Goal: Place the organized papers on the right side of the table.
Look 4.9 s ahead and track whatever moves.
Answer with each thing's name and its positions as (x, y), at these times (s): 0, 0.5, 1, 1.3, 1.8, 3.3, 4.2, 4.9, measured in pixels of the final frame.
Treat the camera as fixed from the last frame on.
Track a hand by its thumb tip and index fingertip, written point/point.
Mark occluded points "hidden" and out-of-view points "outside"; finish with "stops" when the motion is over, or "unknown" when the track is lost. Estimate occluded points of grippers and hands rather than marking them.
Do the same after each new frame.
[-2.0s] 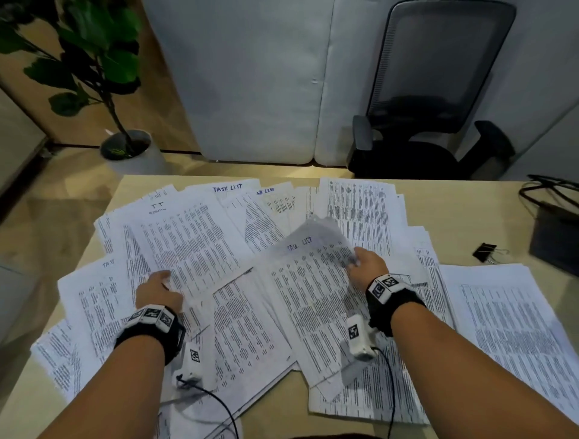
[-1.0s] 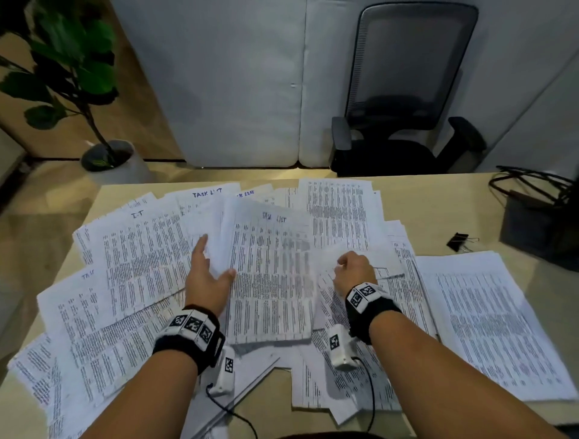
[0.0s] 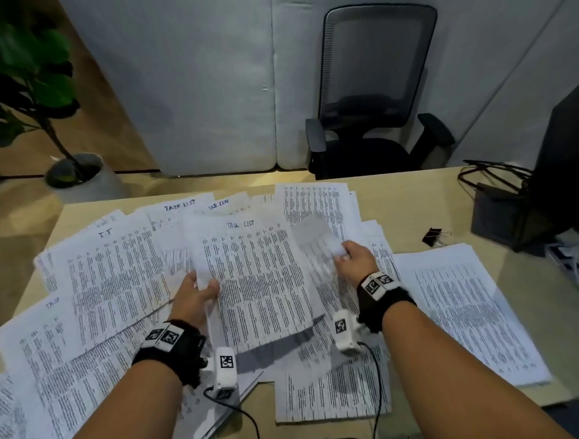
bunch of printed sheets with task list and admin pages: (253, 279) (283, 272) (285, 275) (275, 284) (277, 278) (312, 212) (309, 240) (420, 290)
left hand: (218, 282)/(212, 273) (252, 275)/(245, 266) (254, 272)/(240, 264) (240, 283)/(217, 263) (240, 286)/(246, 262) (255, 243)/(250, 209) (263, 248)/(253, 229) (382, 298)/(380, 269)
right hand: (337, 257)/(335, 258) (328, 247)/(321, 245) (333, 246)/(325, 241) (343, 254)/(365, 231) (370, 198)/(366, 195) (351, 234)/(365, 202) (353, 244)/(360, 214) (470, 285)/(463, 266)

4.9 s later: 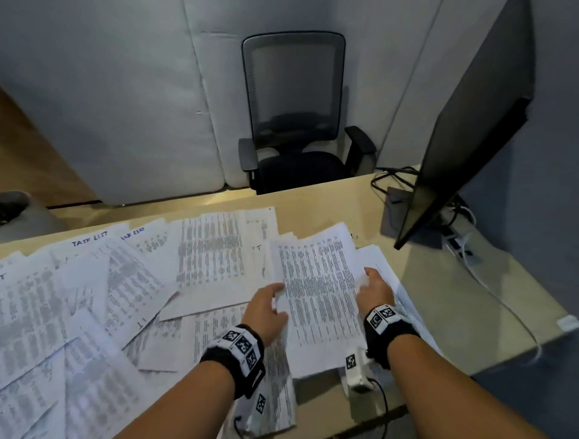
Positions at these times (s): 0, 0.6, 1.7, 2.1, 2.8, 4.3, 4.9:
bunch of printed sheets with task list and admin pages: (318, 297) (365, 313) (376, 310) stops
bunch of printed sheets with IT and task list pages: hidden hidden (249, 365) (245, 366) (205, 367) (179, 231) (199, 323)
left hand: (285, 309)/(284, 280) (336, 335)/(331, 308) (219, 356)/(195, 320) (201, 362)/(200, 321) (150, 361)/(157, 333) (151, 282)/(133, 262) (145, 351)/(129, 333)
right hand: (368, 285)/(364, 267) (405, 307)/(403, 284) (294, 310)/(291, 309) (283, 313)/(292, 278) (276, 303)/(294, 269) (227, 225)/(231, 202) (258, 279)/(261, 260)

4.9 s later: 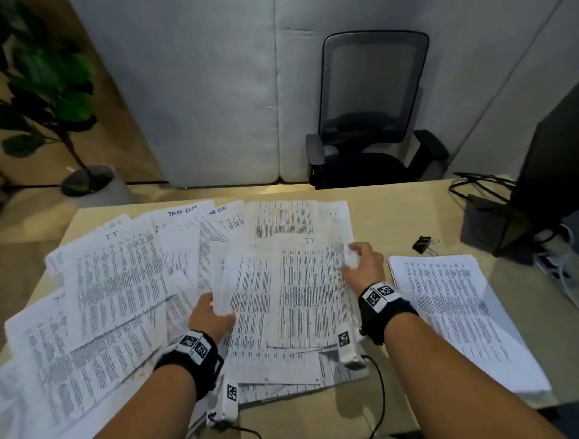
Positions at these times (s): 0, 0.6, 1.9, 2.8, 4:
bunch of printed sheets with IT and task list pages: (285, 299) (260, 306) (277, 318) (279, 288) (257, 300)
left hand: (236, 316)/(220, 298) (228, 314)/(196, 280) (229, 305)/(224, 297) (234, 283)/(213, 253) (217, 296)/(190, 267)
right hand: (344, 266)/(347, 248) (344, 220)/(339, 220) (324, 305)/(319, 289) (318, 256)/(316, 245) (319, 269)/(320, 247)

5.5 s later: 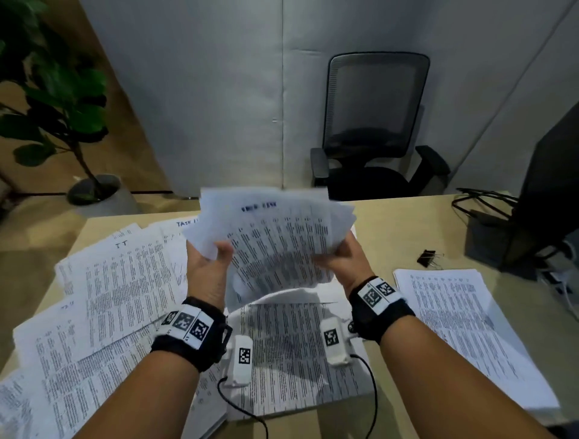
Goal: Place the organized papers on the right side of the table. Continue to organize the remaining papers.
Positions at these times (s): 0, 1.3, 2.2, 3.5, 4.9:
bunch of printed sheets with IT and task list pages: (271, 243) (388, 298) (522, 325) (497, 327) (512, 254)
left hand: (228, 238)/(212, 221) (326, 292)/(311, 264) (447, 340)/(441, 326) (420, 325)/(413, 294) (394, 262)/(391, 242)
right hand: (313, 261)/(319, 226) (407, 292)/(410, 282) (515, 315)/(515, 304) (490, 325)/(480, 301) (465, 266)/(481, 239)

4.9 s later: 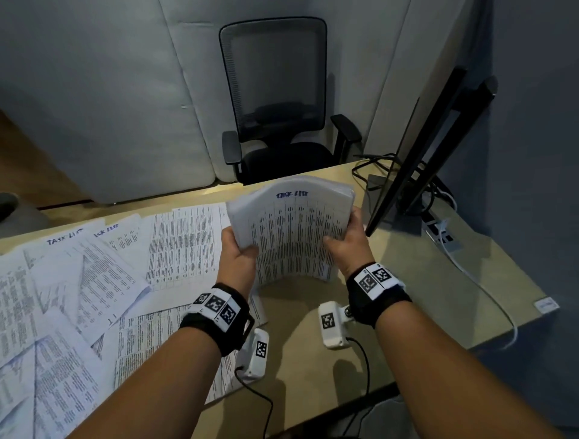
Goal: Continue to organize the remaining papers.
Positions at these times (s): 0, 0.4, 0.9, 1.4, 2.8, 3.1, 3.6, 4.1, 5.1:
bunch of printed sheets with IT and task list pages: (291, 231) (303, 262) (334, 304) (331, 287) (242, 301) stops
loose bunch of printed table sheets: hidden hidden hidden hidden (176, 255) (182, 236) (125, 231) (86, 243) (107, 277)
left hand: (255, 247)/(247, 228) (263, 269)/(252, 255) (297, 314)/(286, 313) (295, 305)/(282, 304) (139, 334)/(106, 303) (134, 335)/(107, 304) (78, 242)/(20, 206) outside/(10, 275) (60, 273)/(67, 267)
right hand: (326, 238)/(337, 209) (347, 251)/(342, 227) (369, 287)/(355, 263) (363, 279)/(355, 267) (216, 276)/(224, 271) (235, 242)/(235, 237) (147, 218)/(141, 204) (194, 195)/(193, 198) (145, 216)/(137, 214)

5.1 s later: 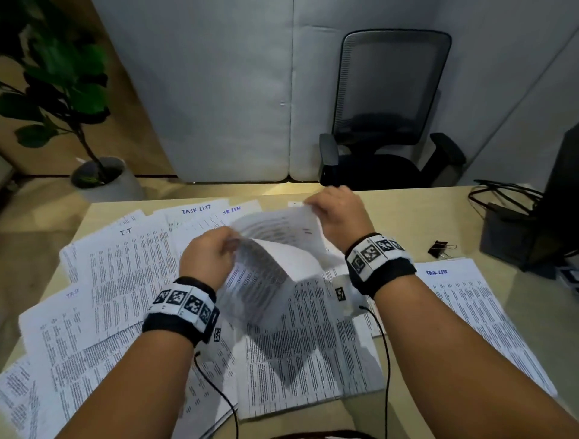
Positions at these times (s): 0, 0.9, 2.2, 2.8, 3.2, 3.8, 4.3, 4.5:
loose bunch of printed table sheets: (271, 258) (248, 299) (278, 284) (284, 302) (286, 303) (284, 306) (280, 321) (284, 325)
pair of printed sheets: hidden hidden hidden (326, 238) (328, 235) (331, 250) (298, 218) (280, 210)
left hand: (232, 245)/(239, 241) (207, 307)/(192, 299) (221, 274)/(239, 293) (243, 306)/(235, 304) (241, 308)/(231, 306) (242, 309)/(230, 307) (237, 315)/(220, 273) (239, 311)/(247, 292)
right hand: (315, 208)/(307, 206) (338, 274)/(350, 267) (313, 260)/(327, 278) (329, 284)/(343, 269) (347, 297)/(350, 287) (349, 291)/(346, 285) (364, 210)/(352, 197) (349, 205)/(342, 190)

